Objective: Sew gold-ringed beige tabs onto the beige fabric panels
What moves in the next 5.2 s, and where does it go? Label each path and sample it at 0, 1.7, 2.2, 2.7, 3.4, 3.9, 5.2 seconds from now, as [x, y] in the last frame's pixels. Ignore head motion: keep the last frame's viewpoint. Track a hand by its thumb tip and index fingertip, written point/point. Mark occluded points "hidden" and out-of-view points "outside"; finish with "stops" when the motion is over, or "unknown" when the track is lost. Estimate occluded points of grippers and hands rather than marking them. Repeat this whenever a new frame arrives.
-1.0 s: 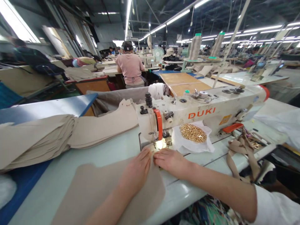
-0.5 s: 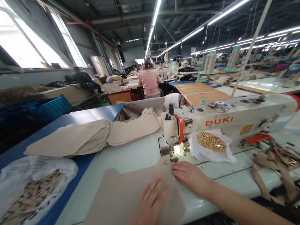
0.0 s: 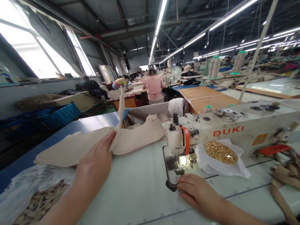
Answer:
beige fabric panel: [73, 146] hidden hidden outside [131, 222] [141, 198] [145, 187]
small beige fabric tab: hidden hidden hidden hidden [26, 217] hidden [164, 166]

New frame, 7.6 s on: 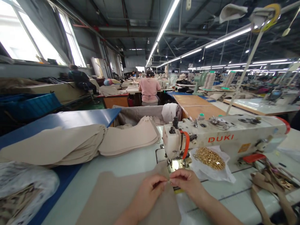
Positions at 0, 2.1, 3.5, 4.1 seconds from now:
small beige fabric tab: [167, 181] [161, 187] [165, 181] [165, 183]
small gold ring: [170, 181] [163, 187] [164, 180] [166, 183]
left hand: [167, 183]/[169, 188] [167, 187]/[157, 186] [165, 184]/[161, 185] [164, 185]/[160, 184]
right hand: [171, 182]/[170, 180] [165, 187]/[166, 192] [171, 183]/[168, 189] [170, 186]/[168, 189]

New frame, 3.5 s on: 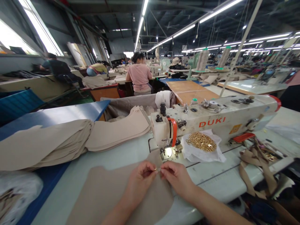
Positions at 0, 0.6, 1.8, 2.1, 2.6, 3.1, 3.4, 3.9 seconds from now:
beige fabric panel: [120, 195] [120, 195] [125, 218] [126, 221] [134, 213] [137, 206] stops
small beige fabric tab: [157, 169] [158, 171] [160, 165] [159, 164] [163, 164] [165, 164] [166, 167] [163, 167]
small gold ring: [156, 169] [159, 171] [162, 166] [162, 165] hidden hidden hidden hidden
left hand: [157, 173]/[153, 174] [157, 173]/[153, 173] [154, 181]/[156, 172] [155, 179]/[156, 170] [161, 167]/[163, 172] stops
right hand: [163, 171]/[160, 176] [163, 173]/[161, 176] [162, 167]/[163, 170] [164, 168]/[163, 171] [165, 167]/[164, 170] [170, 166]/[169, 170] [175, 182]/[170, 178] [166, 181]/[165, 180]

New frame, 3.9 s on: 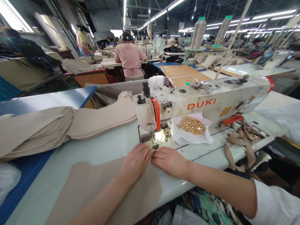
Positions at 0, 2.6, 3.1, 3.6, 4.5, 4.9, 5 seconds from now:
beige fabric panel: [107, 191] [95, 193] [94, 195] [109, 178] [124, 149] [124, 154] [123, 158]
small beige fabric tab: [151, 151] [150, 146] [150, 148] [152, 143] [154, 137] stops
left hand: [150, 150]/[150, 155] [148, 152]/[153, 153] [148, 152]/[153, 153] [151, 148]/[155, 149] [152, 139]/[155, 139] stops
right hand: [153, 164]/[152, 163] [152, 158]/[151, 157] [153, 158]/[152, 157] [155, 153]/[156, 154] [157, 144]/[156, 145] stops

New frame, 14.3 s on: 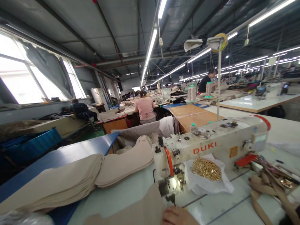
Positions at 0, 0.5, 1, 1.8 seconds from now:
beige fabric panel: hidden [125, 222] [134, 213] [130, 214]
small beige fabric tab: hidden [159, 219] [159, 201] [157, 195]

